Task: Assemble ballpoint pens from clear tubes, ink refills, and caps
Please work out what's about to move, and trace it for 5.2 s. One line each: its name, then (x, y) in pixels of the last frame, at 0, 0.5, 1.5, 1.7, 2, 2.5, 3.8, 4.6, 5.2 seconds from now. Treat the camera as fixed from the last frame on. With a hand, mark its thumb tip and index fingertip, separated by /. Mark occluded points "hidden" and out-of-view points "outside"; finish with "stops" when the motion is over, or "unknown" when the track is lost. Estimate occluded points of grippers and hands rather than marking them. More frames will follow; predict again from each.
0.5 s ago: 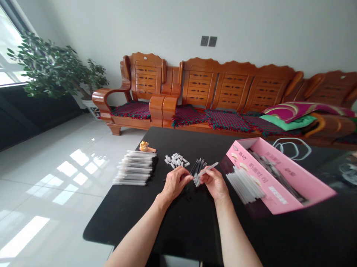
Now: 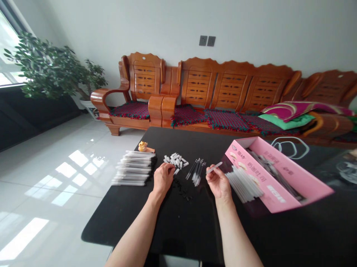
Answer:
clear pen tube (first): (215, 167) (214, 167) (206, 169) (205, 169) stops
small black pen tip (first): hidden (179, 175) (188, 174) stops
left hand: (174, 168)/(175, 169) (181, 175)/(180, 176) (190, 175)/(188, 172) (190, 176)/(188, 174) (190, 174)/(188, 175) (190, 176)/(187, 175) (188, 173)/(186, 180) (187, 172)/(186, 178) (188, 174)/(187, 176)
right hand: (213, 168)/(212, 166) (212, 169)/(211, 166) (202, 171)/(202, 169) (201, 171)/(201, 169) stops

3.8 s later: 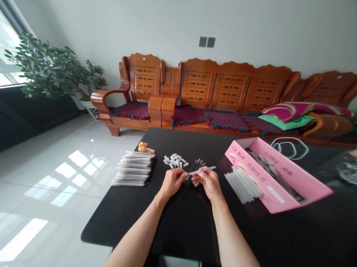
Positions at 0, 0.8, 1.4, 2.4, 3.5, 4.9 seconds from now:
white pen cap (first): hidden hidden hidden hidden (171, 165) (182, 170)
left hand: (188, 174)/(186, 181) (187, 172)/(186, 179) (188, 175)/(187, 177) (189, 178)/(188, 180) (173, 167)/(174, 166) (184, 169)/(182, 169)

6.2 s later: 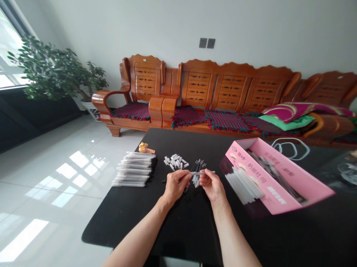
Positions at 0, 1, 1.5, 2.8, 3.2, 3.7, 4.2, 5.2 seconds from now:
clear pen tube (first): (201, 173) (150, 153) (139, 155) hidden hidden hidden hidden hidden
thin ink refill (second): hidden hidden hidden (201, 170) (202, 169) (204, 164) (199, 170) (190, 170)
left hand: (191, 175)/(192, 178) (135, 159)/(139, 162) (113, 163)/(120, 167) (146, 158)/(145, 167) (158, 161)/(155, 170) (161, 162)/(158, 171) (172, 168)/(172, 170) (170, 169)/(170, 172)
right hand: (205, 170)/(202, 171) (207, 169)/(202, 166) (207, 169)/(202, 166) (199, 175)/(202, 176) (203, 176)/(204, 179) (204, 172)/(205, 174) (201, 175)/(201, 179) (239, 187)/(245, 183)

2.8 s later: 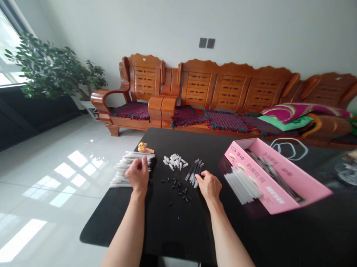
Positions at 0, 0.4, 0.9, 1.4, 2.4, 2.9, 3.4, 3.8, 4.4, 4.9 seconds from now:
thin ink refill (second): (200, 170) (201, 169) (203, 164) (198, 169) (190, 170) stops
clear pen tube (second): hidden hidden hidden hidden hidden hidden hidden hidden (215, 178) (208, 165)
bunch of clear pen tubes: (243, 185) (243, 185) (243, 185) (243, 185) (237, 184) (229, 181) (228, 182) (229, 182) (233, 182) (233, 182)
left hand: (145, 157)/(144, 166) (157, 160)/(154, 169) (161, 161)/(157, 171) (172, 167)/(171, 169) (169, 169)/(169, 172) stops
right hand: (198, 175)/(201, 176) (202, 175)/(203, 179) (203, 172)/(204, 174) (200, 175)/(200, 178) (237, 187)/(244, 183) (221, 184)/(228, 177) (229, 183)/(237, 178) (222, 182)/(222, 182) (221, 184)/(220, 188) (207, 169)/(206, 172)

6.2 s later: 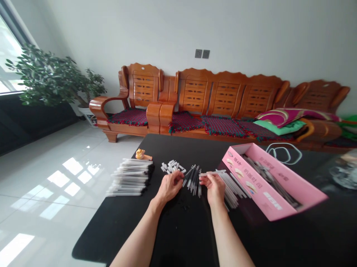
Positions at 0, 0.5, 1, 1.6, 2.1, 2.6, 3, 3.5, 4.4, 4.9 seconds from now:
thin ink refill (second): (189, 172) (194, 179) (194, 178) (193, 181) hidden hidden hidden hidden hidden hidden
clear pen tube (second): (212, 173) (214, 173) (213, 173) (207, 174) (207, 175) (210, 175) (210, 175) (204, 177) stops
small black pen tip (second): hidden hidden hidden hidden hidden hidden (177, 180) (185, 180) stops
left hand: (182, 180)/(184, 179) (184, 184)/(187, 182) (184, 185)/(187, 183) (189, 179)/(192, 178) (181, 173)/(181, 170) (172, 186)/(176, 183) (177, 181)/(180, 179) (185, 179)/(184, 177) (187, 179)/(185, 179) (188, 180)/(186, 179)
right hand: (208, 174)/(209, 174) (209, 174)/(210, 172) (209, 175)/(209, 173) (204, 176)/(203, 175) (206, 177)/(204, 175) (210, 177)/(209, 174) (208, 177)/(207, 174) (199, 179)/(200, 176) stops

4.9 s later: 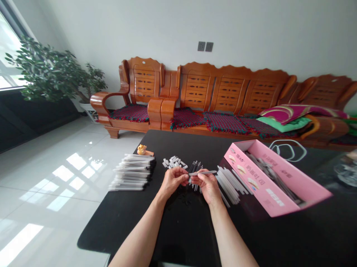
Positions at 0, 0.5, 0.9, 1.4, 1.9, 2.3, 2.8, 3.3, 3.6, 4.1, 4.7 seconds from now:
clear pen tube (second): (204, 173) (203, 173) (203, 173) (202, 173) (202, 173) (203, 173) (203, 173) (205, 172) (202, 173) (204, 171) (196, 172)
left hand: (190, 175)/(188, 175) (190, 175)/(187, 176) (188, 173)/(186, 180) (188, 173)/(185, 180) (188, 174)/(186, 177) (189, 174)/(186, 178) (189, 175)/(187, 174) (188, 173)/(187, 176) (190, 177)/(187, 182) (175, 167)/(176, 163) (172, 171)/(173, 171)

